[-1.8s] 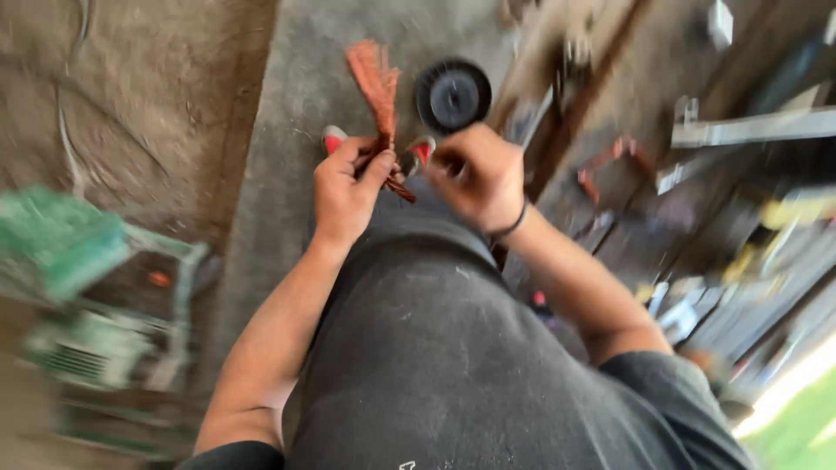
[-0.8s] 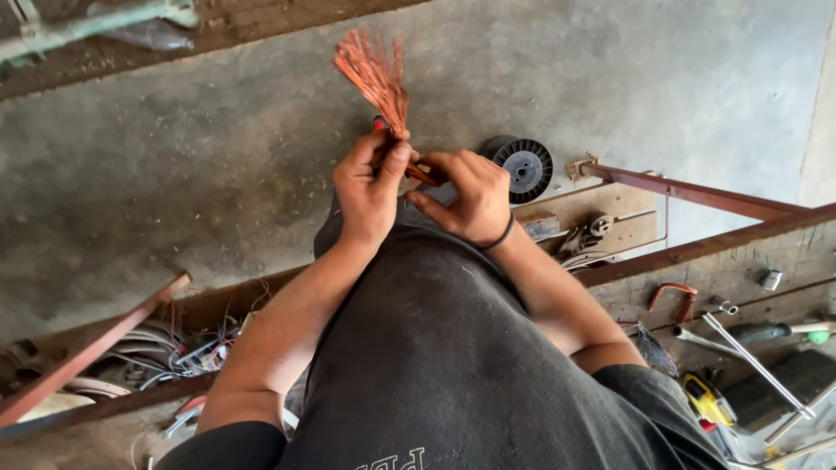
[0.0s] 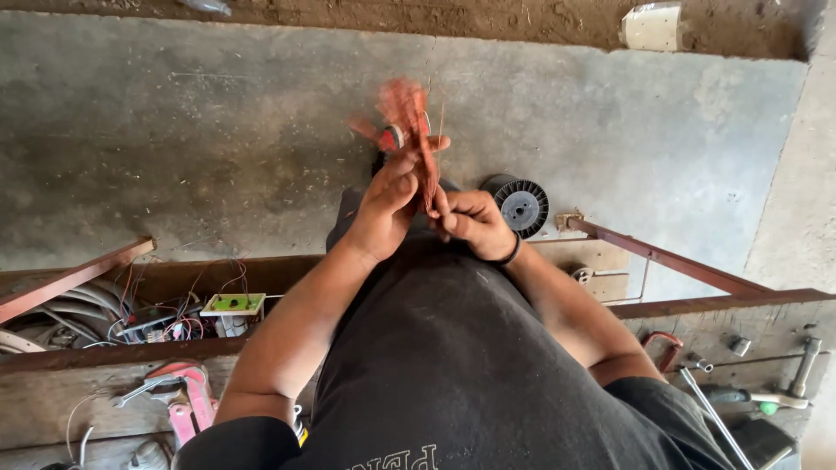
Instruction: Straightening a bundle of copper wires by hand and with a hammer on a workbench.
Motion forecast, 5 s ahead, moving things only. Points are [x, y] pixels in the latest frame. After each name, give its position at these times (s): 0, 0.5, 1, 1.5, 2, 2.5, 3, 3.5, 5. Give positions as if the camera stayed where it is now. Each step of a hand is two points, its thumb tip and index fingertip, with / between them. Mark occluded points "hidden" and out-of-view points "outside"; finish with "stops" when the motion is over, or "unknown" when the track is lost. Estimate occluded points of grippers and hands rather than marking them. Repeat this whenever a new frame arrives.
bundle of copper wires: [419, 146] [426, 189] [435, 185] [434, 185] [405, 181] [406, 166] [521, 131] [786, 205] hidden
left hand: [415, 176]/[439, 154] [448, 209]/[446, 196] [439, 195]/[439, 192] [439, 197]/[440, 193] [420, 199]/[428, 195] [428, 183]/[435, 174] [545, 156]/[572, 159] outside [763, 234]/[757, 198]
right hand: [440, 219]/[436, 230] [470, 203]/[464, 187] [470, 187]/[463, 183] [470, 188]/[473, 189] [472, 189]/[455, 195] [437, 228]/[426, 218] [503, 178]/[503, 180] [716, 185]/[690, 201] [680, 186]/[676, 167]

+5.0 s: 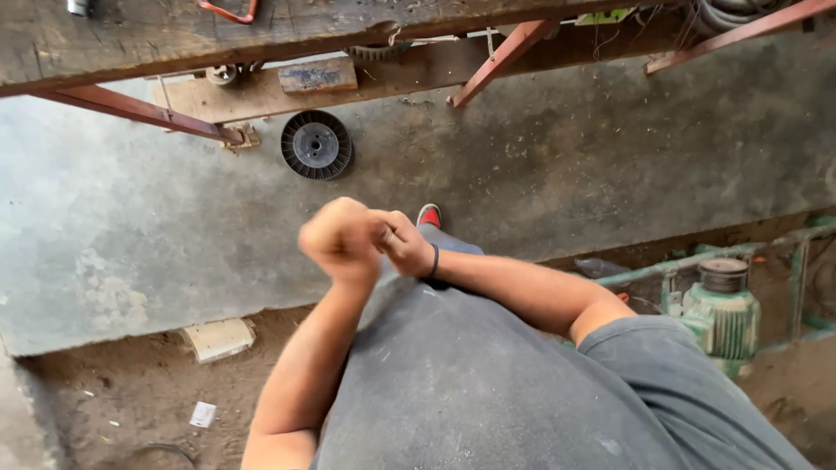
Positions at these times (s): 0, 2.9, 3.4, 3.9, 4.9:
bundle of copper wires: hidden outside [725, 6] [486, 216] [398, 183]
left hand: [364, 205]/[352, 235] [334, 282]/[336, 277] unknown
right hand: [371, 225]/[362, 240] outside [720, 58]/[701, 65] [494, 172]/[482, 169] [415, 178]/[428, 199]

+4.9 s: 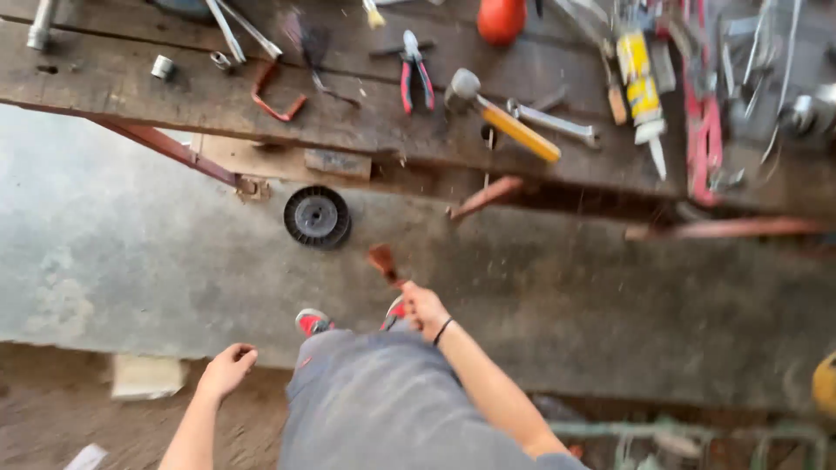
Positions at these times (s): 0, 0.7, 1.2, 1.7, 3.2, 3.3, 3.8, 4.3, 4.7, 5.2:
bundle of copper wires: [391, 273] [223, 266] [187, 183] [206, 140] [188, 160] [241, 114] [202, 124] [182, 136] [150, 168] [131, 181]
left hand: [256, 341]/[257, 342] [167, 281]/[164, 254] [100, 186]/[92, 182] [101, 149]/[44, 147] [84, 218]/[93, 184] [44, 242]/[25, 226] [136, 172]/[133, 151] [134, 176]/[125, 172] [95, 185]/[105, 182] [68, 193]/[51, 197]
right hand: [407, 272]/[413, 294] [261, 267]/[283, 294] [236, 187]/[266, 198] [242, 146]/[254, 165] [226, 154]/[247, 181] [248, 120]/[263, 150] [236, 136]/[260, 163] [210, 147]/[240, 174] [187, 169]/[222, 193] [168, 182]/[202, 206]

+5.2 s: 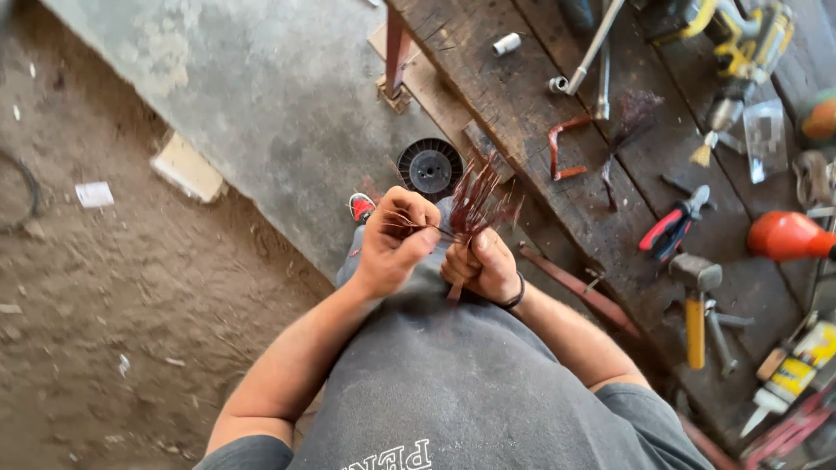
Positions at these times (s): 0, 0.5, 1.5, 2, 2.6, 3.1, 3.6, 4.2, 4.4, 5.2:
bundle of copper wires: [468, 227] [483, 166] outside outside outside outside outside outside outside outside
left hand: [436, 226]/[419, 216] [351, 447]/[304, 461] outside outside outside outside outside outside outside outside
right hand: [479, 233]/[479, 263] [499, 184]/[520, 206] outside/[587, 455] outside outside outside outside outside outside outside

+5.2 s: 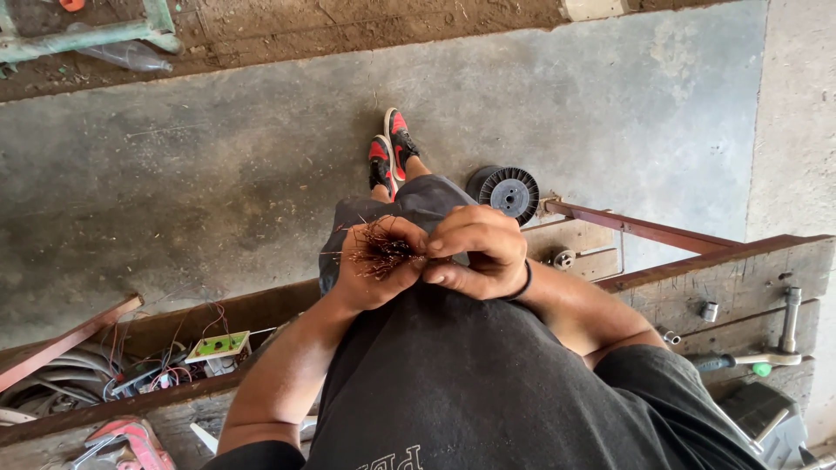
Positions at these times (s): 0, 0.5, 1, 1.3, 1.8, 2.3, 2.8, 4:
bundle of copper wires: [388, 253] [380, 243] [381, 241] [374, 229] [365, 222] [363, 213] [359, 207] [351, 207]
left hand: [429, 259]/[421, 250] [426, 245]/[415, 233] [417, 236]/[409, 228] [406, 226]/[408, 223] [390, 225]/[391, 220] [386, 213]/[391, 210] [379, 205]/[385, 196] [378, 207]/[382, 205]
right hand: [429, 273]/[435, 254] [423, 247]/[429, 225] [416, 234]/[421, 227] [427, 228]/[430, 221] [416, 231]/[419, 225] [431, 226]/[440, 191] [433, 220]/[446, 196] [398, 223]/[401, 211]

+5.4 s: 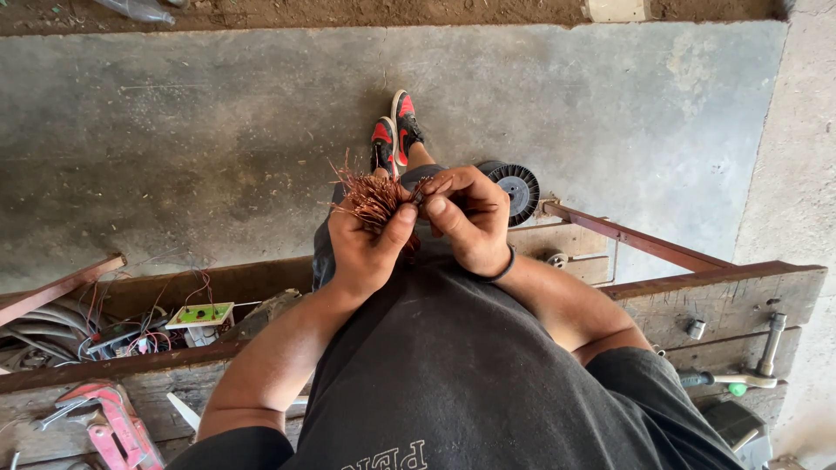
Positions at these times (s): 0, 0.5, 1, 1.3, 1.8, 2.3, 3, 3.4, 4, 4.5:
bundle of copper wires: [381, 204] [385, 192] [383, 195] [383, 196] [378, 198] [372, 201] [365, 191] [356, 185] [358, 168] [412, 258]
left hand: [409, 208]/[404, 199] [419, 196]/[416, 204] [415, 198]/[416, 202] [412, 199]/[411, 201] [404, 200]/[406, 201] [403, 200]/[400, 201] [389, 190]/[390, 187] [389, 182]/[389, 181] [402, 172]/[384, 176] [412, 216]/[424, 221]
right hand: [429, 199]/[427, 193] [438, 186]/[439, 164] [436, 193]/[447, 160] [436, 197]/[448, 158] [420, 197]/[419, 179] [415, 193]/[418, 189] [440, 215]/[434, 216] [438, 196]/[432, 190] [549, 168]/[589, 149] [446, 226]/[450, 242]

